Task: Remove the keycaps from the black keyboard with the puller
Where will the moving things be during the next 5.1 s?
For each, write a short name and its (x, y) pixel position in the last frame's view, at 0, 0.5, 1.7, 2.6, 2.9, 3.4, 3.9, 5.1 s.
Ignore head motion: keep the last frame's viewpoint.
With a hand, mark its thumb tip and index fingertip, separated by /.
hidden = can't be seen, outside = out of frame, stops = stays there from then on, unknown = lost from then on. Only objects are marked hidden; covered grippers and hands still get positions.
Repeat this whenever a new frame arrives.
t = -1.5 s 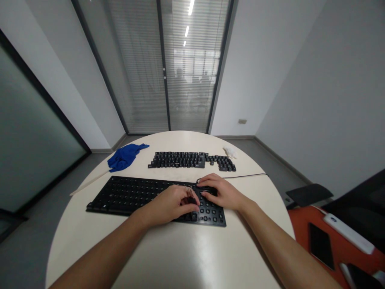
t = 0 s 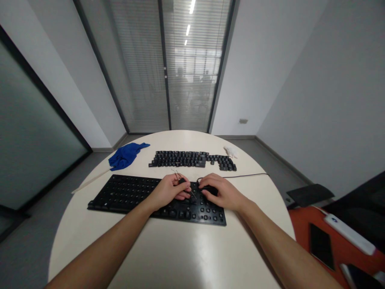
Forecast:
wire keycap puller: (182, 182) (181, 180) (181, 181) (179, 178) (175, 175) (181, 183) (185, 198) (183, 193)
black arrow keycap: (192, 200) (192, 192) (218, 167) stops
left hand: (192, 183)/(188, 184) (191, 178)/(186, 180) (191, 179)/(187, 180) (188, 177)/(185, 178) (184, 175)/(182, 177) (190, 188)/(188, 187) (193, 206)/(193, 205) (192, 200)/(192, 203)
right hand: (205, 192)/(199, 190) (195, 196)/(192, 193) (218, 168)/(216, 167) (218, 169)/(215, 165) (217, 170)/(214, 164) (219, 167)/(216, 161) (214, 170)/(213, 160) (198, 193)/(192, 191)

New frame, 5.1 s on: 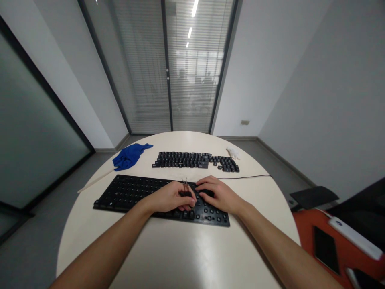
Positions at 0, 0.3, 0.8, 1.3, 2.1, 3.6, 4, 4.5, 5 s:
wire keycap puller: (187, 193) (180, 177) (182, 179) (183, 180) (183, 180) (182, 189) (183, 199) (183, 199) (184, 196)
black arrow keycap: (191, 214) (191, 192) (194, 190) (210, 174) (217, 170) stops
left hand: (196, 201)/(196, 203) (191, 178)/(187, 179) (193, 178)/(190, 180) (190, 180)/(189, 181) (190, 180)/(189, 181) (191, 197)/(191, 198) (189, 208)/(191, 208) (189, 208)/(193, 208) (188, 206)/(190, 208)
right hand: (202, 194)/(195, 192) (203, 193)/(198, 189) (198, 196)/(194, 193) (212, 175)/(209, 172) (219, 172)/(217, 173) (219, 170)/(216, 172) (205, 182)/(202, 182) (198, 199)/(194, 198) (187, 223)/(193, 216)

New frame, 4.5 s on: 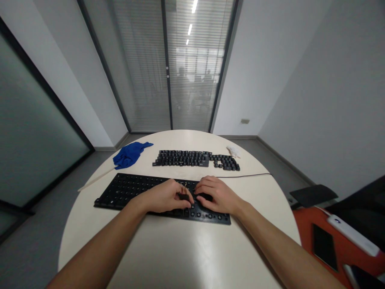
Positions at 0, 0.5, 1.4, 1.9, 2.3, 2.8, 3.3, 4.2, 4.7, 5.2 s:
wire keycap puller: (184, 197) (185, 194) (181, 179) (181, 177) (181, 177) (186, 179) (186, 180) (186, 180) (189, 182) (189, 182)
black arrow keycap: (186, 214) (186, 213) (190, 195) (194, 194) (195, 192) (197, 187) (199, 186) (199, 187) (201, 188) (202, 184)
left hand: (190, 206)/(194, 207) (189, 204)/(191, 206) (192, 181)/(190, 182) (193, 178)/(190, 181) (193, 177)/(188, 177) (198, 180)/(194, 179) (196, 182)/(197, 182) (197, 182)/(196, 181) (199, 185)/(201, 184) (200, 186)/(200, 184)
right hand: (199, 198)/(195, 196) (188, 221)/(194, 214) (193, 201)/(189, 196) (196, 198)/(191, 191) (198, 197)/(194, 187) (200, 192)/(197, 182) (199, 189)/(196, 186) (200, 191)/(196, 185) (200, 192)/(197, 187) (204, 187)/(201, 179)

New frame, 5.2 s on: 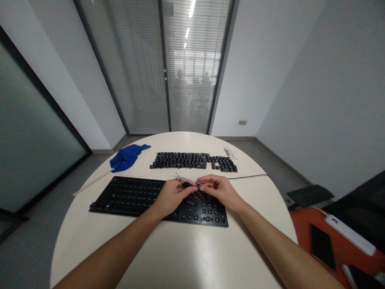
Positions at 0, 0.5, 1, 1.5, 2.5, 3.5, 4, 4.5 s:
wire keycap puller: (186, 185) (184, 186) (183, 186) (183, 185) (183, 186) (169, 174) (166, 178) (164, 179)
black keyboard: (161, 201) (161, 201) (161, 201) (161, 201) (161, 201) (205, 199) (209, 198) (218, 199)
black arrow keycap: (199, 186) (198, 187) (200, 184) (209, 172) (208, 166) stops
left hand: (197, 188)/(197, 186) (194, 190)/(193, 189) (194, 189)/(192, 189) (193, 189)/(192, 189) (194, 188)/(191, 189) (179, 177)/(177, 178) (175, 183)/(175, 183) (172, 185)/(172, 184)
right hand: (201, 189)/(198, 181) (203, 196)/(195, 188) (203, 191)/(197, 187) (211, 173)/(208, 172) (209, 169)/(207, 167) (232, 203)/(221, 185) (195, 223)/(186, 190) (191, 220)/(189, 185)

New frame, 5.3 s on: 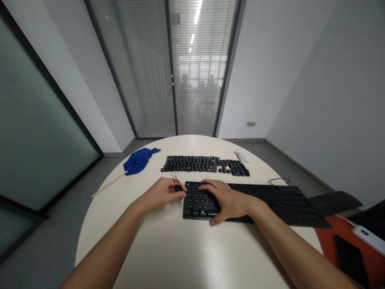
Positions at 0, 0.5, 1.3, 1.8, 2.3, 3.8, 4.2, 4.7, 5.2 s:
wire keycap puller: (177, 188) (181, 198) (180, 195) (176, 186) (184, 193) stops
black modifier keycap: (187, 213) (187, 213) (187, 212) (190, 198) (198, 195) (198, 193) stops
left hand: (186, 196)/(186, 193) (188, 204)/(188, 203) (189, 197)/(186, 199) (188, 184)/(182, 187) (195, 194)/(193, 192) (194, 189)/(190, 188) stops
right hand: (214, 226)/(200, 190) (213, 225)/(199, 190) (213, 225)/(199, 190) (202, 212)/(198, 189) (197, 199)/(196, 197) (195, 198)/(197, 194) (194, 196)/(200, 192) (195, 200)/(199, 192) (198, 195)/(197, 191)

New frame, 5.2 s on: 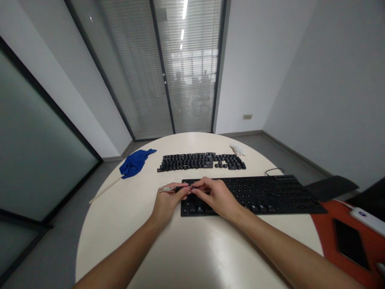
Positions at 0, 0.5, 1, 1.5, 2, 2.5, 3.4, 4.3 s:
wire keycap puller: (179, 189) (179, 189) (171, 187) (169, 210) (160, 222) (158, 217) (163, 213) (161, 202)
black modifier keycap: (194, 189) (193, 185) (193, 184) (183, 179) (161, 173) (159, 171) (160, 176) (159, 174)
left hand: (190, 188)/(188, 185) (191, 189)/(189, 187) (182, 188)/(181, 187) (174, 224)/(178, 219) (161, 242)/(167, 235) (161, 232)/(164, 229) (167, 227)/(170, 224) (166, 212)/(166, 212)
right hand: (193, 192)/(192, 188) (193, 190)/(193, 183) (197, 194)/(191, 182) (187, 185)/(181, 179) (164, 175)/(158, 172) (162, 173)/(156, 169) (167, 178)/(163, 175) (160, 172)/(160, 173)

